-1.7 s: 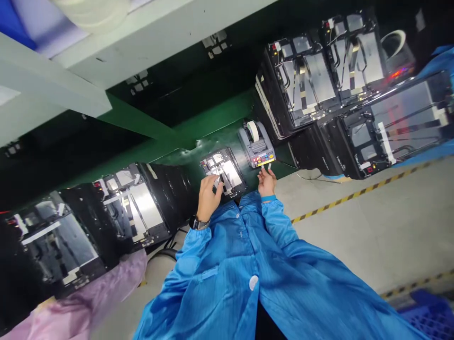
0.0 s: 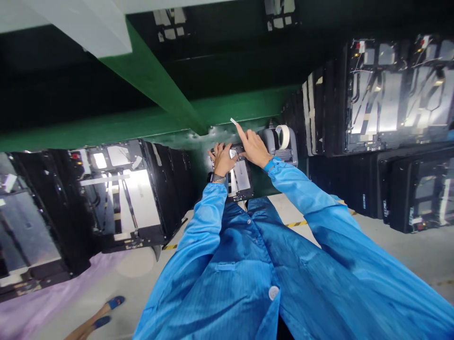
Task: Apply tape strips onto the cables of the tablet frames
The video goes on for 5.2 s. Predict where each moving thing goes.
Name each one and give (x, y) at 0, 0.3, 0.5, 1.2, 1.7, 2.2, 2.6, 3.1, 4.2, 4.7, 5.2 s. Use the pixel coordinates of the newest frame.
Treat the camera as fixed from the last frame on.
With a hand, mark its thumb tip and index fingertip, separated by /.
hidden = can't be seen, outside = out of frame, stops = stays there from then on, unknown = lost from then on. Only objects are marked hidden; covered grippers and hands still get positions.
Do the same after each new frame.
white tape strip: (233, 121) (247, 113) (235, 128) (233, 128) (239, 124) (212, 143) (203, 145) (207, 144) (217, 165) (217, 163) (216, 161)
white tape strip: (237, 156) (243, 143) (239, 155) (237, 156) (238, 155) hidden hidden hidden hidden hidden hidden
left hand: (237, 156)/(232, 144) (237, 155)/(232, 144) (237, 156)/(232, 144) (237, 155)/(232, 144) (234, 152)/(231, 142) (207, 167)/(204, 160) (215, 164)/(211, 160) (218, 161)/(214, 160) (216, 163)/(210, 161) (218, 162)/(218, 160) (218, 162)/(218, 160)
right hand: (239, 153)/(237, 124) (245, 147)/(246, 119) (243, 155)/(238, 130) (239, 156)/(235, 131) (239, 159)/(241, 127) (220, 166)/(214, 146) (218, 161)/(206, 148) (221, 162)/(209, 147) (222, 169)/(217, 163) (223, 166)/(217, 164) (223, 170)/(215, 163)

